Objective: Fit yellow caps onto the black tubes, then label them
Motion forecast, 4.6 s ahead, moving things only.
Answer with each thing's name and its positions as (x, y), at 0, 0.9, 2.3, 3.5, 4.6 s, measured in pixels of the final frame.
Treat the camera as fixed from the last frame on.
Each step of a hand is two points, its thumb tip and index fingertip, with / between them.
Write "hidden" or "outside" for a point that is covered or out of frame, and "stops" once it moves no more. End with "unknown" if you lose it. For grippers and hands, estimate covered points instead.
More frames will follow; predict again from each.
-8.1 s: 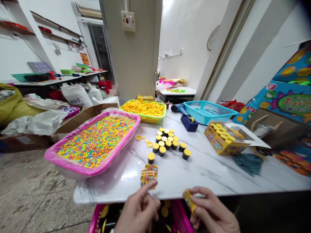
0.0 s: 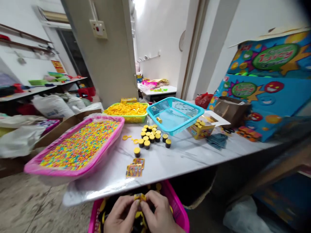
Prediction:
black tube with yellow cap: (168, 143) (157, 179) outside outside outside
colourful yellow sticker label: (140, 197) (123, 204) outside outside outside
left hand: (139, 204)/(138, 202) (120, 206)/(121, 207) outside/(142, 232) outside (136, 232)/outside
right hand: (144, 203)/(144, 210) (159, 181)/(160, 169) outside/(139, 226) outside outside

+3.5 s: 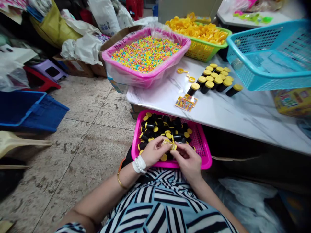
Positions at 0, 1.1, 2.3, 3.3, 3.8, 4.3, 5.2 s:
light blue plastic basket: (275, 56) (275, 56) (275, 56) (275, 56) (310, 59) (284, 58) (299, 48)
black tube with yellow cap: (170, 145) (175, 146) (188, 129) (236, 69) stops
colourful yellow sticker label: (168, 144) (173, 144) (191, 124) hidden hidden hidden hidden
left hand: (174, 146)/(171, 147) (174, 139)/(175, 149) (192, 126)/(192, 133) (183, 102)/(181, 94) (176, 98)/(174, 97) (175, 100)/(175, 99) (180, 103)/(182, 96)
right hand: (174, 152)/(174, 147) (179, 150)/(178, 147) (196, 129)/(194, 130) (267, 78)/(295, 58) (265, 90)/(269, 93) (255, 100)/(249, 94) (231, 90)/(230, 81)

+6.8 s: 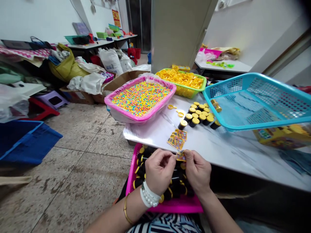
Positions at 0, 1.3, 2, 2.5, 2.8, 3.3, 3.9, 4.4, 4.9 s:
black tube with yellow cap: (183, 125) (183, 125) (183, 125) (184, 132) (180, 141) (177, 149) (173, 158) (173, 168) (170, 176)
colourful yellow sticker label: (181, 156) (170, 156) (160, 153) (163, 143) (168, 143) (171, 148) (169, 157) (170, 166) (168, 174)
left hand: (176, 156)/(177, 159) (169, 159)/(167, 158) (163, 154)/(162, 157) (162, 142)/(159, 147) (165, 142)/(164, 146) (162, 145)/(164, 147) (178, 156)/(179, 152) (177, 166)/(177, 165) (172, 169)/(169, 170)
right hand: (185, 153)/(185, 163) (174, 159)/(175, 169) (172, 146)/(171, 145) (183, 134)/(185, 126) (181, 144)/(182, 137) (177, 153)/(181, 147) (180, 163)/(180, 151) (177, 178)/(179, 171) (176, 182)/(173, 169)

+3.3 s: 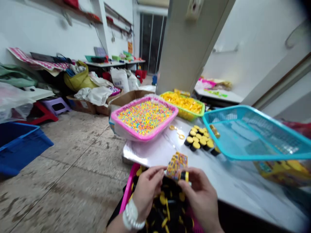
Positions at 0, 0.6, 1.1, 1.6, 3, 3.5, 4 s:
black tube with yellow cap: (180, 175) (175, 185) (174, 198) (171, 209) (174, 212) (205, 175) (231, 142)
colourful yellow sticker label: (174, 173) (172, 183) (171, 195) (169, 205) (171, 208) (202, 174) (232, 141)
left hand: (165, 169)/(166, 170) (182, 184)/(182, 179) (180, 196)/(180, 195) (174, 198)/(170, 200) (173, 201)/(172, 212) (176, 198)/(172, 206) unknown
right hand: (180, 180)/(184, 173) (183, 193)/(183, 178) (179, 212)/(182, 202) (177, 217)/(175, 199) (178, 219)/(176, 211) unknown

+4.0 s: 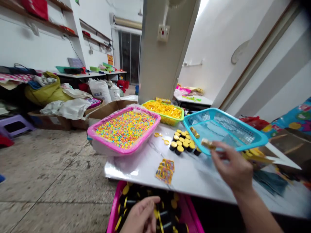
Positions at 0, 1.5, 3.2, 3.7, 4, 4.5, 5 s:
black tube with yellow cap: (208, 144) (199, 139) stops
black tube with yellow cap: (179, 150) (179, 150) (179, 150) (179, 150) (179, 150) (179, 150) (177, 173)
colourful yellow sticker label: (164, 175) (170, 204) (156, 196) (164, 204) (164, 204) (156, 203) (157, 186)
right hand: (209, 156)/(212, 146) (175, 201)/(178, 220) (161, 196)/(160, 206) (168, 206)/(168, 218) (167, 207)/(167, 218) (173, 165)/(178, 165) (179, 175)/(180, 167)

